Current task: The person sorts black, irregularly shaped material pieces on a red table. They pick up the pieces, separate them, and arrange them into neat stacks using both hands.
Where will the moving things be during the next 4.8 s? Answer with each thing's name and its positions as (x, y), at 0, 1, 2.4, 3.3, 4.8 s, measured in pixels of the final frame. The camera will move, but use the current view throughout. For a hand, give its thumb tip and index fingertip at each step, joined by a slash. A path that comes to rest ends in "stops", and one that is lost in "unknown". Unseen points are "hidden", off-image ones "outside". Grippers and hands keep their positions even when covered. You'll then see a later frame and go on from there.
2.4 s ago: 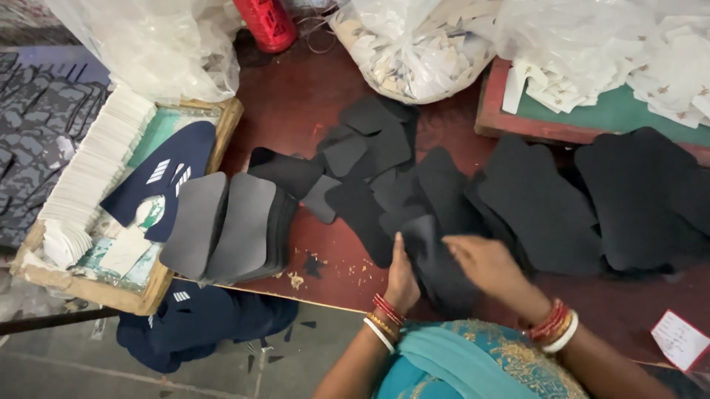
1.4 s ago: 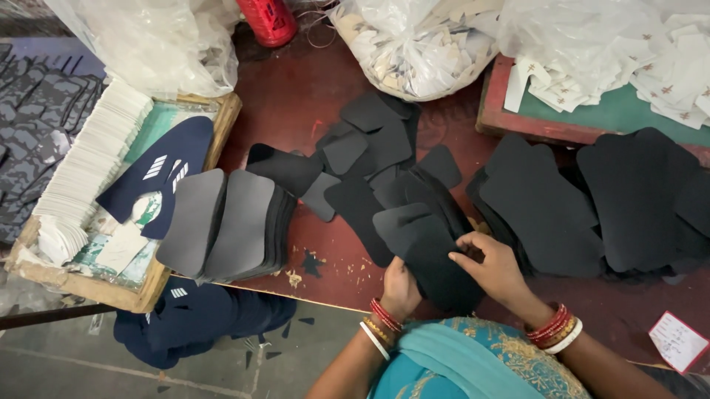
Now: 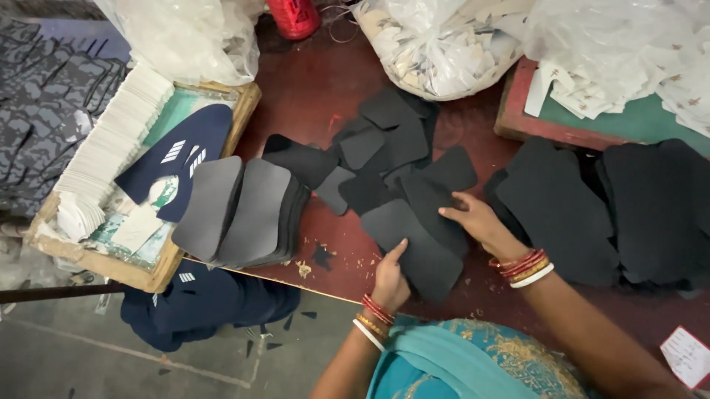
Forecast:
bunch of black fabric pieces: (415, 249) (450, 258) (477, 273) (499, 268) (505, 265)
left hand: (405, 241)/(415, 237) (439, 253)/(441, 240) (445, 268)/(437, 250) (486, 268)/(481, 247) (486, 269)/(478, 249)
right hand: (444, 211)/(451, 195) (482, 261)/(485, 235) (572, 226)/(587, 196) (597, 250)/(596, 223) outside

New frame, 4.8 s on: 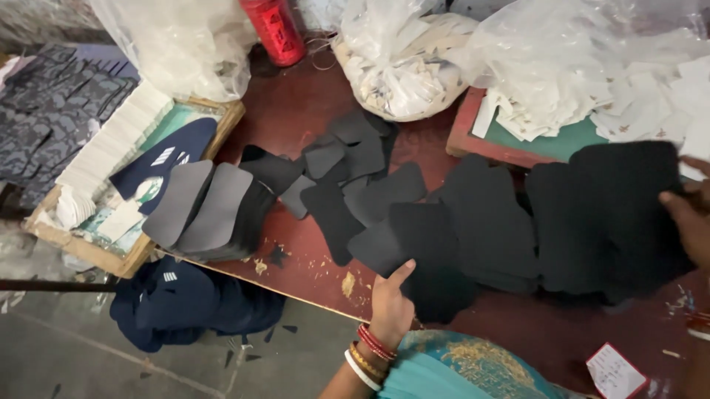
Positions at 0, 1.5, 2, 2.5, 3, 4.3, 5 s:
bunch of black fabric pieces: (427, 264) (422, 266) (438, 272) (432, 280) (440, 266) hidden hidden
black curved fabric piece: (331, 221) (331, 221) (331, 221) (331, 221) (331, 221) (388, 232) hidden
left hand: (409, 266)/(407, 249) (413, 275)/(415, 259) (436, 274)/(448, 267) (418, 275)/(448, 257) (421, 255)/(439, 247) (367, 241)/(375, 231) (370, 211)/(354, 189)
right hand: (658, 196)/(678, 171) (580, 238)/(578, 231) (473, 262)/(477, 230) (479, 282)/(477, 268) (469, 290)/(474, 260) (488, 236)/(486, 218) (592, 217)/(629, 195)

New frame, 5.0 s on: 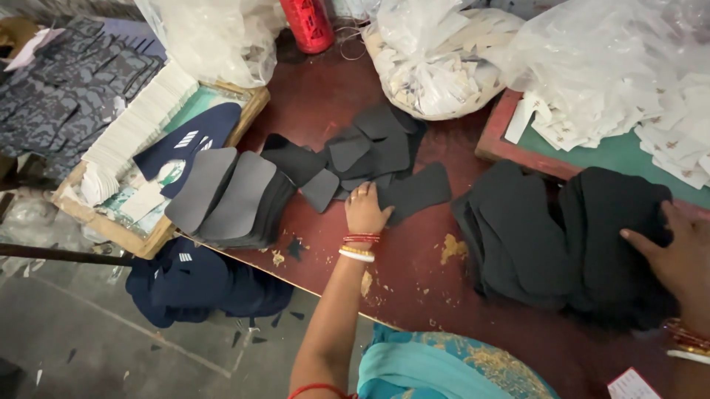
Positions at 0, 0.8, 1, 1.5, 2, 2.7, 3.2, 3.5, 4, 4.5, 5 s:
left hand: (390, 207)/(375, 184) (412, 225)/(411, 198) (362, 188)/(350, 154) (355, 160)/(354, 144) (410, 265)/(409, 250) (386, 245)/(389, 235) (422, 248)/(415, 236) (452, 281)/(460, 267) (447, 266)/(458, 256) (424, 257)/(431, 240) (431, 255)/(444, 237)
right hand: (626, 231)/(670, 211) (484, 248)/(499, 216) (527, 216)/(550, 181) (533, 215)/(531, 201) (475, 233)/(472, 224) (506, 266)/(499, 255) (453, 277)/(464, 238) (474, 265)/(486, 234) (470, 268)/(481, 241) (533, 231)/(548, 207) (495, 273)/(499, 263)

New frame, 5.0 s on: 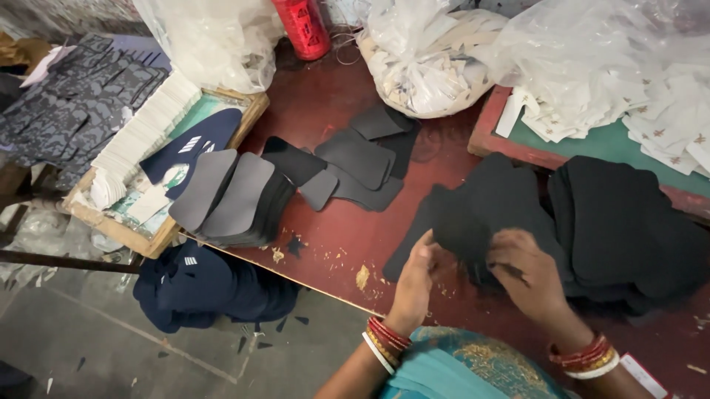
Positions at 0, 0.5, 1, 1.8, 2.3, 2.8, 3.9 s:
few black fabric pieces: (408, 242) (408, 242) (408, 242) (431, 224) (415, 231) (457, 260) (493, 243)
left hand: (426, 248)/(439, 231) (459, 264)/(458, 232) (406, 261)/(403, 243) (426, 260)/(407, 239) (412, 249)/(410, 237) (452, 279)/(448, 271) (458, 254)/(462, 234)
right hand: (489, 265)/(492, 255) (517, 270)/(501, 258) (615, 223)/(614, 192) (593, 222)/(610, 201) (592, 218)/(610, 200) (481, 262)/(493, 263) (545, 255)/(552, 226)

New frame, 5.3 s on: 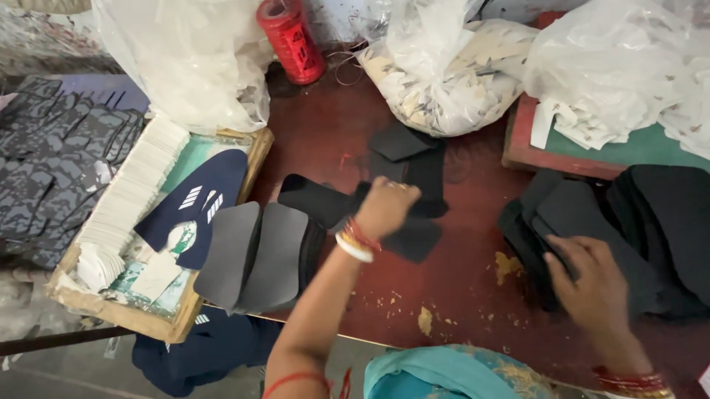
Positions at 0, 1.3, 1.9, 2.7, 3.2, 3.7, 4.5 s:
dark grey rounded fabric piece: (399, 205) (420, 248) (438, 251) (445, 254) (448, 257) (456, 268) (456, 267)
left hand: (403, 204)/(409, 200) (439, 266)/(457, 256) (429, 249)/(458, 249) (440, 252)/(442, 243) (428, 242)/(444, 243) (436, 248)/(450, 250) (434, 249)/(449, 258)
right hand: (546, 258)/(552, 238) (454, 263)/(465, 237) (477, 263)/(481, 239) (603, 237)/(611, 224) (482, 266)/(489, 257) (487, 269)/(500, 257) (562, 263)/(581, 236)

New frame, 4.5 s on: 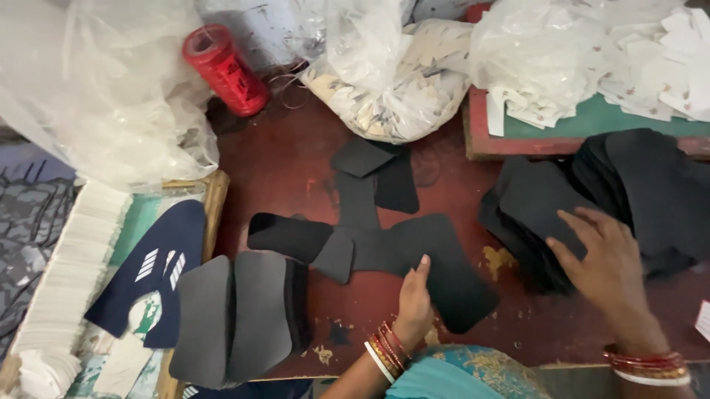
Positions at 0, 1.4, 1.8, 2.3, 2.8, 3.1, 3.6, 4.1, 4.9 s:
black rounded fabric piece: (291, 236) (291, 236) (291, 236) (313, 233) (443, 262) (463, 257) (491, 253) (534, 258) hidden
dark grey long fabric piece: (375, 249) (380, 245) (410, 257) (410, 247) stops
left hand: (424, 259)/(441, 264) (368, 269)/(341, 248) (388, 267)/(389, 255) (317, 222)/(311, 211) (394, 235)/(416, 221) (432, 261)/(433, 233) (440, 247)/(440, 228) (481, 257)/(480, 236) (380, 287)/(379, 279)
right hand: (551, 245)/(561, 213) (601, 186)/(608, 178) (480, 224)/(474, 210) (482, 250)/(475, 238) (473, 268)/(467, 251) (491, 265)/(482, 249) (550, 260)/(530, 244) (569, 265)/(562, 259) (482, 259)/(475, 249)

